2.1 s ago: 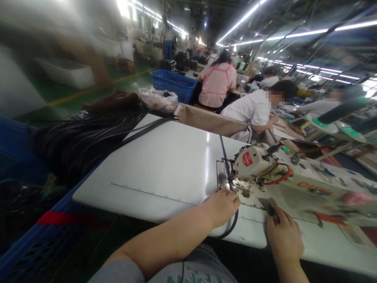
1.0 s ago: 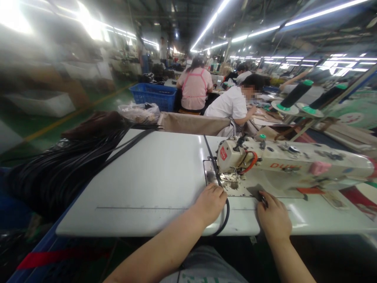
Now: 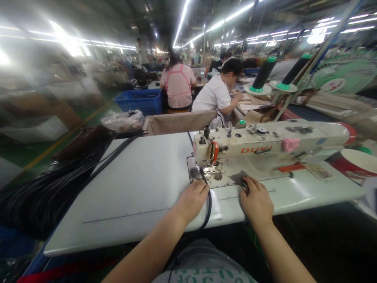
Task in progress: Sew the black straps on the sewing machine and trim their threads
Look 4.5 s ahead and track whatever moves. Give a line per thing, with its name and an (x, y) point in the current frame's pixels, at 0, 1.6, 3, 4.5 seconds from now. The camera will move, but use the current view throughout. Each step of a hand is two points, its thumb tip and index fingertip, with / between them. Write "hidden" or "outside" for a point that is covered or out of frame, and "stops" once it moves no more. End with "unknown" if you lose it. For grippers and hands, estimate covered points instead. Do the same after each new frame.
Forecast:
black strap: (206, 184) (203, 177) (204, 179) (203, 180)
left hand: (204, 192)/(209, 187) (191, 152)/(189, 153) (177, 148)/(176, 154) (177, 148)/(178, 150)
right hand: (245, 188)/(243, 178) (246, 192)/(242, 189) stops

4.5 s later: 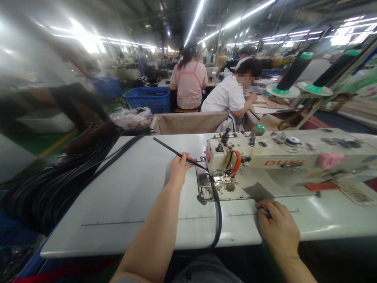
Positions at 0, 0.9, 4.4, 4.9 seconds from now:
black strap: (214, 190) (215, 190) (194, 186) (175, 184)
left hand: (186, 152)/(187, 154) (186, 151)/(188, 154) (183, 167)/(183, 169) (170, 167)/(169, 170)

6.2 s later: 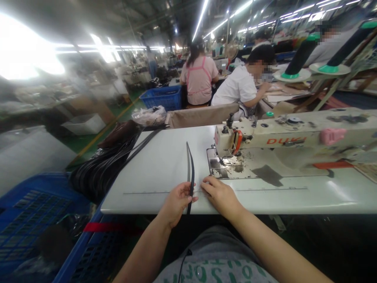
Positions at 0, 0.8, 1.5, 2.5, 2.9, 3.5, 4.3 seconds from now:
black strap: (192, 185) (198, 196) (201, 202) (201, 201) (200, 201) (195, 188) (193, 182)
thread snips: hidden (206, 200) (206, 207) (207, 207) (205, 208) (211, 199) (217, 187)
left hand: (197, 198)/(194, 186) (197, 206)/(200, 197) (192, 210)/(194, 210) (192, 203)/(193, 202) (195, 200)/(190, 202) (192, 188)/(188, 191) (184, 180)/(182, 182)
right hand: (207, 190)/(200, 187) (203, 199)/(204, 204) (200, 206)/(209, 214) (203, 204)/(210, 217) (202, 204)/(206, 213) (202, 197)/(203, 204) (210, 184)/(213, 197)

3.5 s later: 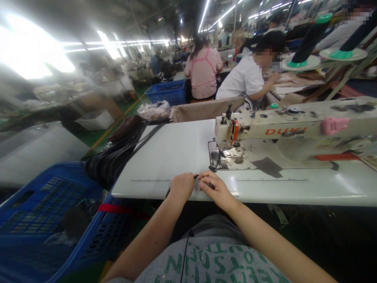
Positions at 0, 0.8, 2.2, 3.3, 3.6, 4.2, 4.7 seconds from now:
black strap: (195, 177) (193, 171) (185, 190) (190, 194) (192, 196) (173, 186) (187, 189)
thread snips: (209, 185) (215, 175) (196, 185) (203, 178) (205, 178) (210, 186) (211, 192)
left hand: (192, 177)/(190, 180) (185, 170)/(183, 172) (178, 191)/(180, 200) (183, 200)/(183, 206) (187, 199)/(186, 208) (168, 192)/(171, 201) (185, 193)/(191, 188)
right hand: (200, 183)/(201, 190) (208, 172)/(212, 185) (193, 191)/(191, 195) (195, 187)/(193, 189) (194, 188)/(192, 190) (207, 187)/(205, 190) (208, 191)/(203, 190)

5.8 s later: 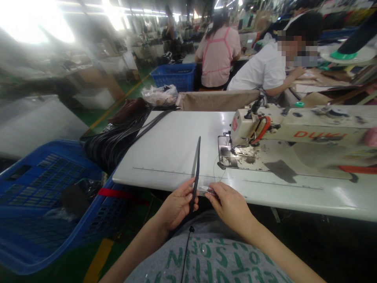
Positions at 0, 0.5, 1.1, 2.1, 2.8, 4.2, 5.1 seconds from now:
left hand: (195, 194)/(196, 179) (196, 196)/(198, 181) (197, 197)/(199, 182) (200, 198)/(203, 185) (202, 199)/(205, 187) (203, 197)/(206, 193) (203, 195)/(205, 191)
right hand: (208, 193)/(209, 192) (207, 192)/(208, 193) (207, 194)/(209, 195) (209, 193)/(209, 195) (208, 193)/(209, 196) (207, 191)/(209, 200) (212, 193)/(214, 195)

